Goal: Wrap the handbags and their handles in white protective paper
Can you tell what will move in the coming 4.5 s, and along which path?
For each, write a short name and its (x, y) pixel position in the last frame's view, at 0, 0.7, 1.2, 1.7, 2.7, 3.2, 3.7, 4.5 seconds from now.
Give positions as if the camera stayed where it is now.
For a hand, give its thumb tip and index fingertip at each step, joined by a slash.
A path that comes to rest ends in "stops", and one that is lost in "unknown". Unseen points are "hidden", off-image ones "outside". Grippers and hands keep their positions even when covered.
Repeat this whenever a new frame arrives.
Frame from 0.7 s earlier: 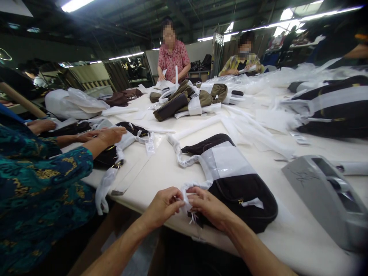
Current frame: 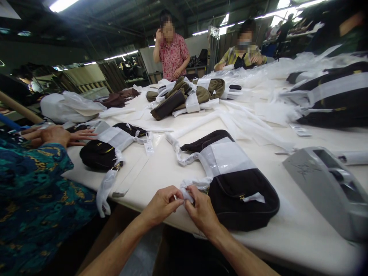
small strip of white protective paper: (186, 194) (185, 193) (185, 194) (188, 189) (187, 192) (191, 190) (192, 188) (188, 194)
left hand: (183, 202)/(183, 203) (185, 201)/(181, 201) (184, 202)/(181, 206) (184, 201)/(184, 205) (187, 196)/(183, 195) (187, 198)/(185, 195) (189, 198)/(187, 197) (186, 196)/(184, 195)
right hand: (188, 201)/(184, 193) (186, 201)/(184, 192) (187, 203)/(188, 200) (189, 199)/(187, 193) (190, 202)/(186, 191) (190, 201)/(190, 188) (190, 198)/(190, 187) (189, 198)/(181, 188)

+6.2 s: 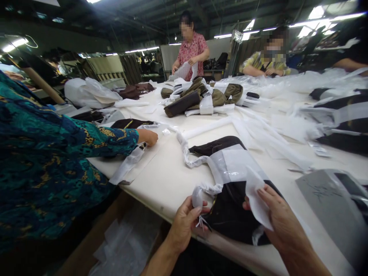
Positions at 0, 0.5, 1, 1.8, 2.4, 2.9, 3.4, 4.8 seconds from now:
black handbag with paper-wrapped strap: (236, 184) (233, 165) (233, 166) (229, 165) (225, 168) (221, 167) (220, 167) (214, 176)
small strip of white protective paper: (258, 199) (242, 184) (306, 197) (311, 207) (235, 173) (206, 166) (201, 172) (189, 176)
left hand: (200, 209)/(202, 201) (206, 175)/(207, 172) (201, 187)/(207, 182) (196, 173)/(197, 171) (197, 178)/(203, 178) (197, 173)/(193, 175) (195, 177)/(192, 175) (186, 179)/(189, 174)
right hand: (255, 193)/(248, 192) (243, 176)/(237, 177) (307, 200)/(315, 188) (316, 204)/(319, 196) (236, 174)/(236, 169) (205, 165)/(199, 165) (215, 197)/(208, 174) (202, 174)/(203, 171)

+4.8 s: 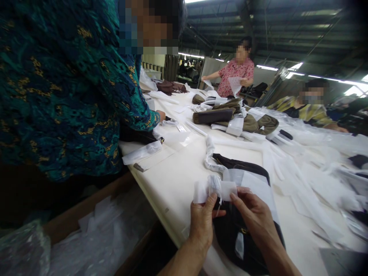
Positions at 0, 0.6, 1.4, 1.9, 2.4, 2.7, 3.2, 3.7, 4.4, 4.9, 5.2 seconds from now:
black handbag with paper-wrapped strap: (246, 203) (251, 207) (252, 212) (249, 212) (247, 209) (246, 210) (247, 211) (250, 207) (255, 207) stops
small strip of white protective paper: (215, 191) (215, 195) (218, 197) (219, 198) (214, 196) (210, 194) (215, 194) (219, 194) (218, 197) (223, 206) (223, 204)
left hand: (214, 193)/(213, 189) (227, 203)/(229, 201) (227, 203)/(232, 203) (225, 204)/(228, 208) (217, 199)/(219, 205) (217, 198)/(220, 208) (218, 200)/(222, 205) (224, 204)/(224, 204) (217, 203)/(217, 201) (217, 219)/(223, 201) (220, 217)/(221, 197)
right hand: (232, 196)/(230, 191) (231, 213)/(225, 200) (231, 200)/(227, 202) (228, 199)/(221, 190) (221, 194)/(218, 195) (222, 199)/(212, 197) (224, 202)/(223, 203) (226, 197)/(226, 199) (226, 199)/(225, 205) (230, 202)/(226, 210) (227, 203)/(223, 208)

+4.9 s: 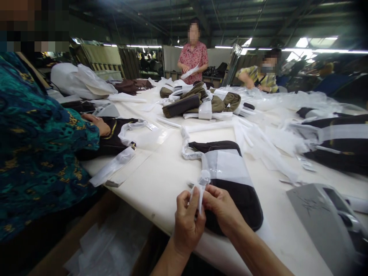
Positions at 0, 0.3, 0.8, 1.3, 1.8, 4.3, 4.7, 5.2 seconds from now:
small strip of white protective paper: (198, 195) (198, 192) (195, 191) (198, 191) (200, 191) (198, 185) (201, 187) (200, 189)
piece of clear tape: hidden hidden hidden hidden hidden outside (337, 271) (205, 189)
left hand: (198, 207)/(197, 190) (200, 205)/(196, 186) (197, 199)/(190, 183) (198, 198)/(190, 182) (205, 193)/(198, 184) (205, 193)/(197, 185) (205, 190)/(198, 185) (205, 190)/(200, 187)
right hand: (202, 189)/(202, 197) (199, 191)/(198, 196) (199, 189)/(197, 188) (204, 189)/(203, 188) (209, 189)/(207, 189) outside (337, 273)/outside (210, 190)/(214, 197)

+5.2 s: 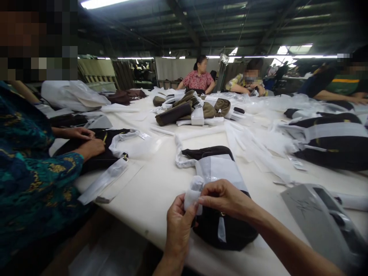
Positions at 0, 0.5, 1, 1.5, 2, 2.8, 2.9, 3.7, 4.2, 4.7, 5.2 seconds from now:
small strip of white protective paper: (192, 201) (192, 203) (196, 207) (202, 208) (200, 207) (197, 197) stops
piece of clear tape: hidden hidden hidden hidden hidden hidden hidden outside (256, 233) (198, 205) (199, 204)
left hand: (197, 201)/(193, 198) (195, 203)/(193, 199) (200, 208)/(198, 208) (206, 216)/(193, 189) (204, 218)/(196, 192) (204, 205)/(196, 196) (205, 203)/(197, 196) (201, 205)/(193, 193) (201, 204)/(196, 199) (201, 206)/(198, 199) (198, 206)/(198, 197)
right hand: (200, 201)/(206, 209) (204, 200)/(203, 199) (201, 200)/(201, 198) (213, 202)/(205, 202) (199, 202)/(200, 200) outside outside outside (267, 240)/(272, 252) (202, 208)/(209, 213) (203, 206)/(209, 210)

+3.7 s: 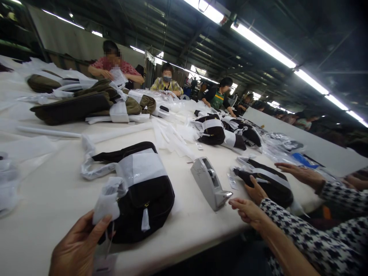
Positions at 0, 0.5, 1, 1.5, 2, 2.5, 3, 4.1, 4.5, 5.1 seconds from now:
black handbag with paper-wrapped strap: (141, 188) (136, 192) (130, 192) (132, 191) (136, 187) (135, 188) (128, 190) (132, 190) (136, 193) (111, 211)
small strip of white protective paper: (106, 209) (100, 214) (98, 213) (102, 211) (105, 213) (105, 215) (125, 220) (112, 231) (79, 254) hidden
piece of clear tape: (228, 199) (159, 214) (97, 222) (103, 219) hidden hidden hidden hidden hidden hidden
left hand: (109, 218)/(101, 209) (106, 218)/(103, 214) (106, 220)/(106, 213) (99, 223)/(105, 211) (101, 223)/(107, 208) (103, 224)/(108, 204) (121, 237)/(87, 219) (111, 246)/(117, 234) (77, 257)/(91, 245) (21, 192)/(24, 183)
right hand: (230, 203)/(233, 206) (164, 214)/(171, 220) (100, 223)/(115, 222) (107, 219)/(117, 218) (112, 215)/(113, 208) (102, 218)/(101, 219) (124, 231)/(126, 215) (121, 236)/(117, 223) (102, 247)/(103, 216) (148, 213)/(146, 199)

